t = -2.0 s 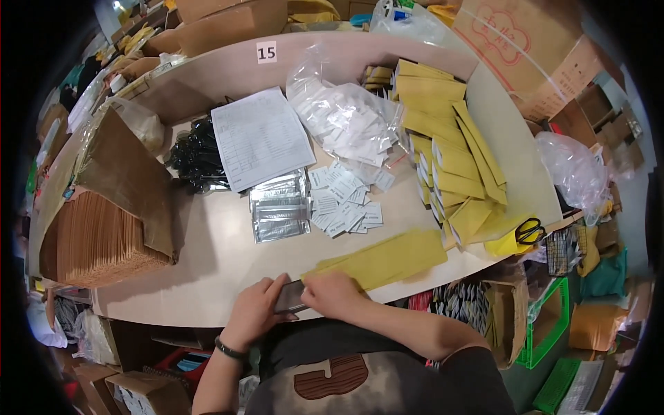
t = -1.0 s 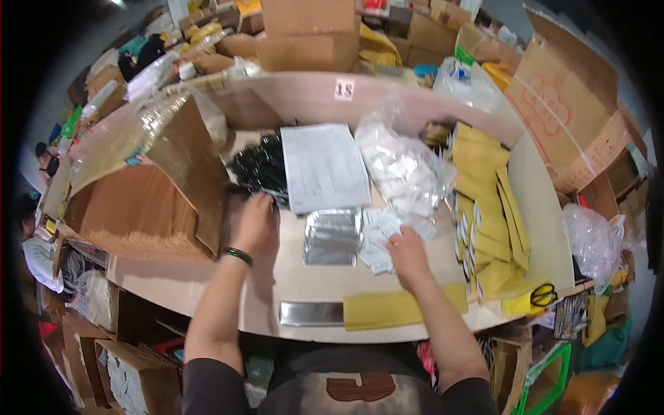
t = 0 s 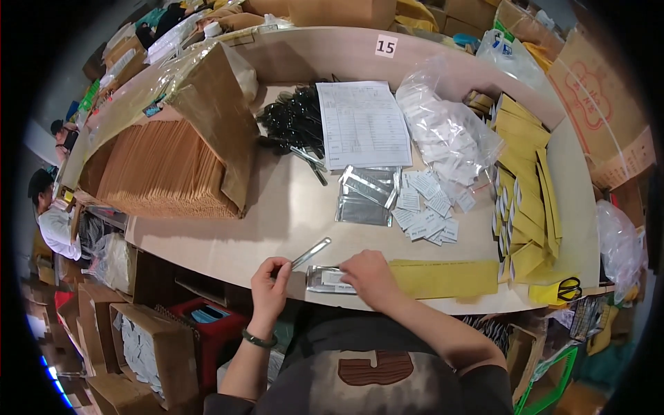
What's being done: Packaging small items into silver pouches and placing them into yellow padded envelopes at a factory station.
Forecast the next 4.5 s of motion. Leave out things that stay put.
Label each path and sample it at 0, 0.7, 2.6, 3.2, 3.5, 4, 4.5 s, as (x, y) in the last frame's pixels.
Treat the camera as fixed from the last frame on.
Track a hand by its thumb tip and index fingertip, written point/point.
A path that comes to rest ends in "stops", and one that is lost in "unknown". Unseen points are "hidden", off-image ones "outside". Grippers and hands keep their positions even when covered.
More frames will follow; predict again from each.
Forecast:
metal loading scoop: (330, 281) (330, 281) (332, 230) (369, 269) (354, 287) (352, 280) (353, 278)
yellow envelope: (438, 279) (438, 279) (555, 232) hidden hidden hidden hidden
dark plastic spoon: (307, 255) (332, 280) hidden hidden hidden hidden hidden
left hand: (287, 265)/(286, 265) (195, 180)/(187, 178) (320, 280)/(309, 265) (341, 298)/(333, 270) (340, 309)/(344, 268) (323, 290)/(318, 267) (327, 288)/(322, 267)
right hand: (348, 272)/(347, 262) (366, 295)/(358, 283) (478, 223)/(485, 216) (393, 281)/(407, 284) (372, 280)/(378, 280) (527, 195)/(544, 185) (548, 179)/(549, 167)

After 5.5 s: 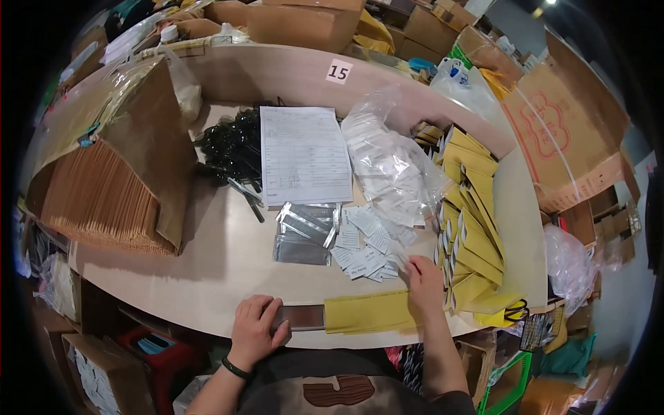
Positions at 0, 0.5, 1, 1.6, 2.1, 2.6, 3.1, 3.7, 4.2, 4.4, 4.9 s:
metal loading scoop: (303, 316) (293, 322) (293, 322) (293, 322) (293, 322) (293, 322) (293, 322) (301, 308) (292, 333) (311, 283) (332, 290)
yellow envelope: (382, 312) (382, 312) (382, 312) (382, 312) (382, 312) (382, 312) (382, 312) (374, 325) (373, 324) (473, 262) (486, 230)
dark plastic spoon: (253, 206) (253, 206) (245, 219) (276, 300) (308, 345) (308, 345) (308, 345) (314, 323) hidden hidden hidden
wooden chopsticks: hidden hidden hidden hidden hidden hidden (275, 316) (299, 296) hidden hidden hidden
silver pouch with white packets: (306, 225) (306, 225) (305, 231) (284, 328) (327, 339) (327, 339) (327, 339) hidden hidden hidden hidden
left hand: (283, 325)/(277, 303) (256, 280)/(256, 265) (238, 214)/(239, 212) (256, 307)/(259, 298) (173, 256)/(175, 251) (119, 201)/(117, 200) (227, 322)/(227, 319) (291, 300)/(282, 289) (292, 335)/(287, 314) (281, 322)/(259, 306) (300, 334)/(295, 312)
right hand: (403, 267)/(406, 260) (351, 250)/(352, 243) (331, 237)/(333, 226) (297, 319)/(292, 308) (310, 331)/(299, 318) (318, 331)/(306, 320) (343, 331)/(329, 320) (318, 333)/(322, 314) (311, 340)/(307, 330) (400, 275)/(407, 270) (342, 323)/(358, 316)

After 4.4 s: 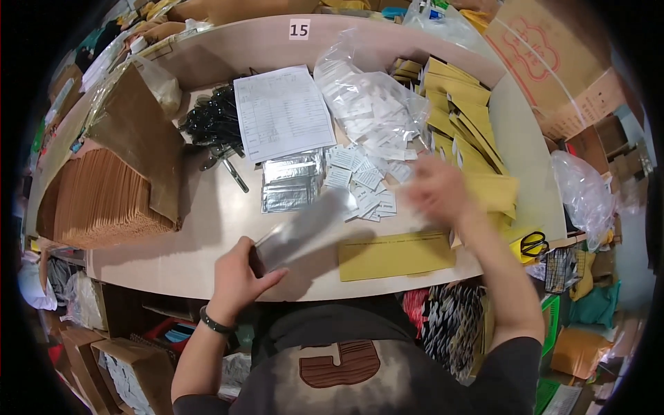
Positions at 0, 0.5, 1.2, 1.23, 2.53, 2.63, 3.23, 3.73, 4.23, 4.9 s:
metal loading scoop: (303, 230) (328, 236) (298, 271) (300, 271) (286, 270) stops
yellow envelope: (479, 195) (489, 162) (489, 162) (489, 162) hidden hidden hidden hidden hidden hidden
yellow envelope: (397, 258) (414, 251) (384, 261) stops
dark plastic spoon: (234, 174) (234, 174) (234, 174) (234, 174) (234, 174) (234, 174) (234, 174) (234, 174) (248, 175) (268, 261)
silver pouch with white packets: hidden hidden hidden hidden hidden hidden hidden hidden (262, 180) (258, 267)
long white sachet: hidden hidden hidden hidden (326, 201) (324, 201) (333, 217) stops
left hand: (282, 278)/(259, 265) (304, 289)/(296, 267) (283, 291)/(273, 254) (285, 288)/(273, 253) (258, 272)/(254, 260) (258, 272)/(254, 261) (258, 272)/(254, 261) (255, 265)/(251, 254) (233, 176)/(234, 170) (255, 266)/(252, 261)
right hand: (397, 211)/(403, 205) (346, 272)/(362, 263) (382, 173)/(384, 175) (390, 164)/(391, 164) (353, 215)/(347, 207) (354, 206)/(349, 197) (349, 183)/(350, 177) (347, 172)/(348, 162) (308, 192)/(310, 189) (316, 265)/(315, 250)

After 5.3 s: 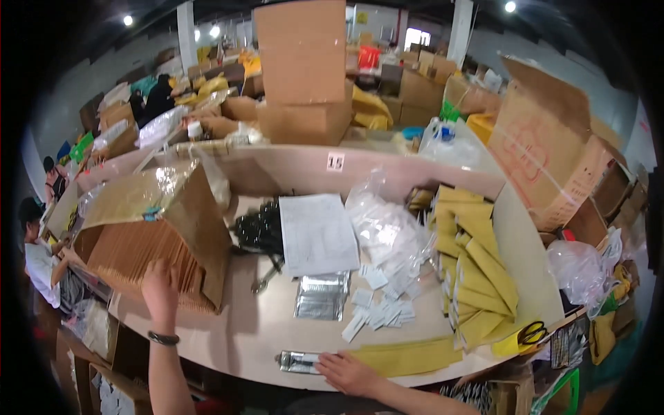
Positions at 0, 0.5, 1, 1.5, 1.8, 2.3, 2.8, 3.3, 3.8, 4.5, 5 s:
metal loading scoop: (301, 362) (301, 362) (301, 362) (324, 359) (334, 352) (357, 340) (318, 366) (311, 361) stops
yellow envelope: (403, 359) (403, 359) (394, 364) (394, 370) (444, 324) (495, 279) stops
yellow envelope: hidden hidden hidden (419, 345) (419, 345) (426, 353) (401, 354) stops
dark plastic spoon: (264, 281) (264, 281) (264, 281) (264, 281) (264, 281) (264, 281) (264, 281) (264, 281) (277, 283) (257, 328) (278, 344)
wooden chopsticks: hidden (151, 250) (306, 360) hidden hidden hidden hidden hidden hidden hidden hidden
silver pouch with white packets: hidden hidden hidden hidden hidden hidden hidden hidden (321, 294) (295, 340) (318, 353)
left hand: (177, 278)/(175, 272) (152, 268)/(153, 271) (276, 360)/(272, 354) (327, 375)/(319, 350) (308, 374)/(295, 356) (330, 379)/(329, 358) (312, 386)/(317, 353) (267, 317)/(264, 303) (273, 298)/(266, 294) (253, 349)/(254, 340) (284, 355)/(290, 350)
right hand: (328, 379)/(321, 366) (352, 375)/(339, 365) (342, 378)/(327, 367) (343, 378)/(338, 364) (380, 348)/(384, 344) (363, 369)/(379, 363) (339, 361)/(346, 359) (363, 301)/(366, 298) (335, 287)/(332, 283) (319, 342)/(315, 334) (331, 376)/(321, 366)

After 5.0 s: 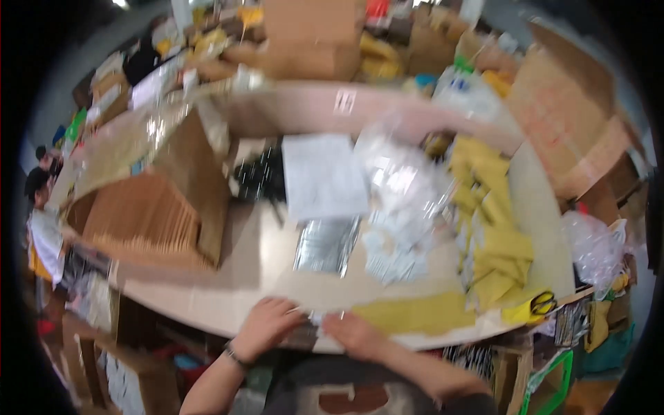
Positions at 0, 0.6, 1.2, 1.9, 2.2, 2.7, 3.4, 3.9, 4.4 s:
metal loading scoop: (315, 324) (315, 324) (315, 324) (331, 326) (382, 304) (345, 320) (317, 326) stops
yellow envelope: (413, 315) (413, 315) (403, 326) (432, 314) (499, 214) (499, 214) hidden hidden hidden
yellow envelope: hidden hidden hidden hidden (441, 315) (436, 313) (399, 316) stops
dark plastic spoon: (280, 309) (313, 330) (313, 330) hidden hidden hidden hidden hidden hidden
dark plastic spoon: hidden hidden (271, 213) (271, 213) (271, 213) (271, 213) (271, 213) (283, 220) (256, 259)
wooden chopsticks: hidden (145, 205) (309, 322) hidden hidden hidden hidden hidden hidden
silver pouch with white packets: hidden hidden hidden hidden hidden hidden hidden (358, 254) (340, 239)
left hand: (286, 318)/(292, 313) (147, 223)/(145, 223) (276, 325)/(273, 322) (309, 334)/(304, 315) (357, 356)/(364, 331) (311, 345)/(309, 312) (266, 312)/(263, 295) (278, 223)/(280, 217) (267, 258)/(265, 252)
right hand: (335, 339)/(325, 329) (352, 337)/(341, 330) (345, 343)/(331, 331) (361, 328)/(363, 325) (395, 340)/(400, 320) (373, 318)/(382, 320) (425, 242)/(427, 239) (369, 255)/(368, 253) (351, 250)/(352, 245)

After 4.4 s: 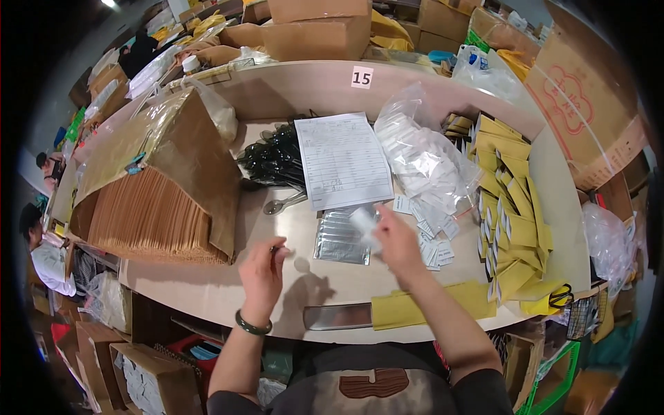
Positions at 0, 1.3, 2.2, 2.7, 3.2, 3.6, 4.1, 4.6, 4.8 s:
metal loading scoop: (338, 316) (338, 316) (338, 316) (349, 313) (368, 320) (357, 298) (375, 299) (355, 315) (356, 311)
yellow envelope: (427, 307) (427, 307) (427, 307) (427, 327) (446, 320) (542, 246) (529, 222) stops
yellow envelope: hidden hidden hidden (456, 306) (456, 306) (456, 306) (459, 309) (423, 308) (423, 308)
dark plastic spoon: (278, 249) hidden (355, 313) (344, 314) hidden hidden hidden hidden hidden
wooden chopsticks: hidden hidden (196, 228) (344, 303) hidden hidden hidden hidden hidden
silver pouch with white packets: (364, 224) hidden (367, 303) (347, 296) hidden hidden hidden hidden hidden
left hand: (289, 248)/(287, 241) (324, 314)/(322, 311) (215, 271)/(218, 265) (330, 303)/(321, 295) (355, 321)/(348, 296) (349, 331)/(340, 313) (339, 326)/(333, 298) (329, 292)/(326, 260) (323, 224)/(318, 203)
right hand: (376, 236)/(377, 231) (361, 327)/(352, 315) (396, 325)/(383, 317) (364, 335)/(362, 314) (365, 333)/(360, 318) (472, 279)/(481, 260) (394, 311)/(409, 311) (421, 234)/(422, 236) (431, 203)/(430, 201)

